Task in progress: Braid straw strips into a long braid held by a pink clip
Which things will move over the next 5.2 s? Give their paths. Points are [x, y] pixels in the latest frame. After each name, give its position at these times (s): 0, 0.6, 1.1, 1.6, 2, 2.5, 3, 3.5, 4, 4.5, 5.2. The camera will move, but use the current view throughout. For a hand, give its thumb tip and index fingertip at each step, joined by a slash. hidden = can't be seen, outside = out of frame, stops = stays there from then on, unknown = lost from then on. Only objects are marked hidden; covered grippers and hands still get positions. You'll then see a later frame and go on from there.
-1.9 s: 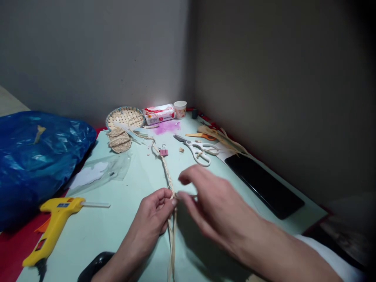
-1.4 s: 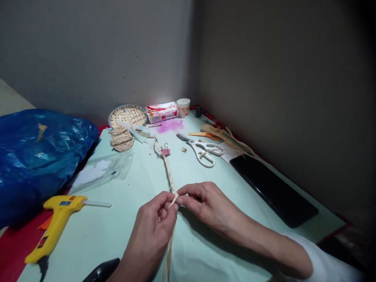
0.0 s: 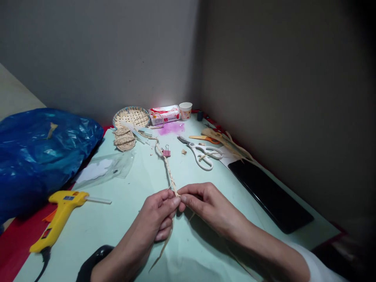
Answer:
braided straw strips: [170, 178] [169, 184] [167, 188] [164, 189] [164, 187] [164, 187] [166, 186] [165, 185] [166, 187] [165, 189] [163, 192]
left hand: [185, 196]/[181, 205] [183, 202]/[174, 214] [177, 215]/[174, 218] [179, 212]/[172, 217] [175, 212]/[171, 225] [172, 211]/[169, 228] [175, 225]/[181, 227] [163, 199]/[167, 201] [179, 205]/[174, 215] [177, 209]/[171, 218] [180, 212]/[172, 217]
right hand: [181, 197]/[173, 207] [191, 209]/[185, 213] [187, 230]/[183, 238] [181, 210]/[181, 190] [173, 210]/[175, 219] [173, 205]/[179, 221] [172, 207]/[174, 221] [172, 202]/[181, 217] [176, 209]/[172, 219] [190, 220]/[179, 216] [183, 243]/[177, 231]

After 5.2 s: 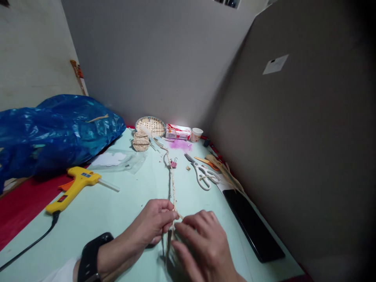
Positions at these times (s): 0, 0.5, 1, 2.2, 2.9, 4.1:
left hand: [184, 211]/[174, 215] [178, 214]/[173, 222] [180, 218]/[175, 238] [182, 212]/[177, 216] [185, 212]/[175, 220] [187, 217]/[175, 224]
right hand: [184, 233]/[178, 225] [174, 211]/[175, 226] [179, 207]/[175, 221] [183, 213]/[181, 215] [189, 227]/[181, 234] [183, 215]/[179, 226]

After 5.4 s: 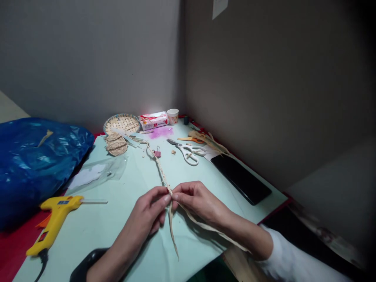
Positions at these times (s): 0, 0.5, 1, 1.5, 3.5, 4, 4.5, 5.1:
wide dried husk piece: hidden hidden hidden hidden [207, 140] [206, 125] [198, 146] [191, 212]
left hand: [173, 194]/[172, 198] [175, 194]/[172, 204] [180, 198]/[172, 207] [177, 195]/[169, 207] unknown
right hand: [171, 195]/[171, 205] [177, 201]/[174, 194] [181, 200]/[176, 195] [207, 162]/[201, 165] [195, 137]/[196, 134] [201, 118]/[199, 120] [187, 144]/[188, 141] [176, 201]/[177, 206]

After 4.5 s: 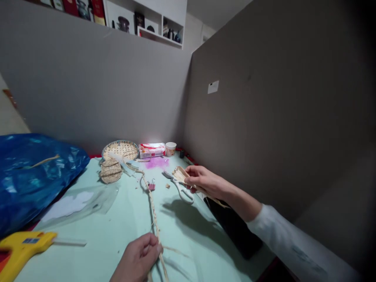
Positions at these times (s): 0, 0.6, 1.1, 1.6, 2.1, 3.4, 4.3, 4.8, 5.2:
wide dried husk piece: [194, 185] [183, 262] [179, 261] [178, 263] [177, 267] [250, 147] hidden hidden hidden
thin torn straw strip: hidden hidden hidden hidden hidden outside [164, 248] [166, 245] [214, 215]
right hand: [184, 182]/[185, 179] [168, 247]/[167, 254] [168, 248]/[169, 256] [169, 247]/[178, 256] [168, 255]/[179, 262] [240, 160]/[235, 159] [167, 247]/[167, 254] [168, 245]/[164, 248] [211, 215]/[211, 220]

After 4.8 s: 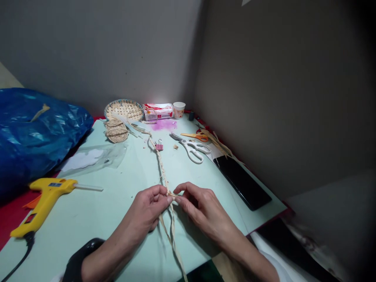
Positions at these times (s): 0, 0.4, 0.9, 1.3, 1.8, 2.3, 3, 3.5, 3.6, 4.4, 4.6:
thin torn straw strip: [176, 197] [229, 175] [176, 196] [176, 196] [203, 245] [192, 238] [173, 196] stops
right hand: [177, 197]/[174, 198] [225, 174]/[224, 179] [177, 194]/[177, 199] [178, 196]/[174, 201] [180, 191]/[177, 196] [177, 192]/[173, 196] [177, 199]/[166, 196] [181, 200]/[169, 194] [182, 199]/[169, 194] [182, 201]/[169, 200] [183, 200]/[173, 205]

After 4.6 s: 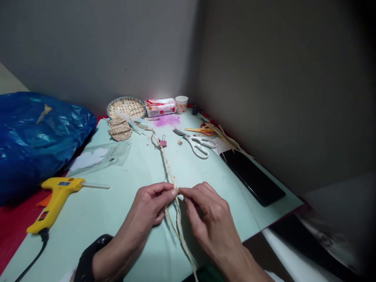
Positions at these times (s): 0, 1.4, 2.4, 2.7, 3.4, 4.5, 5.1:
left hand: [179, 188]/[177, 193] [181, 188]/[178, 202] [180, 190]/[176, 204] [181, 189]/[177, 203] [178, 193]/[174, 206] [179, 220]/[188, 220] [185, 196]/[182, 202]
right hand: [188, 197]/[179, 202] [191, 194]/[181, 196] [184, 214]/[174, 201] [187, 199]/[181, 200] [178, 192]/[176, 199] [176, 194]/[176, 202] [179, 193]/[177, 200]

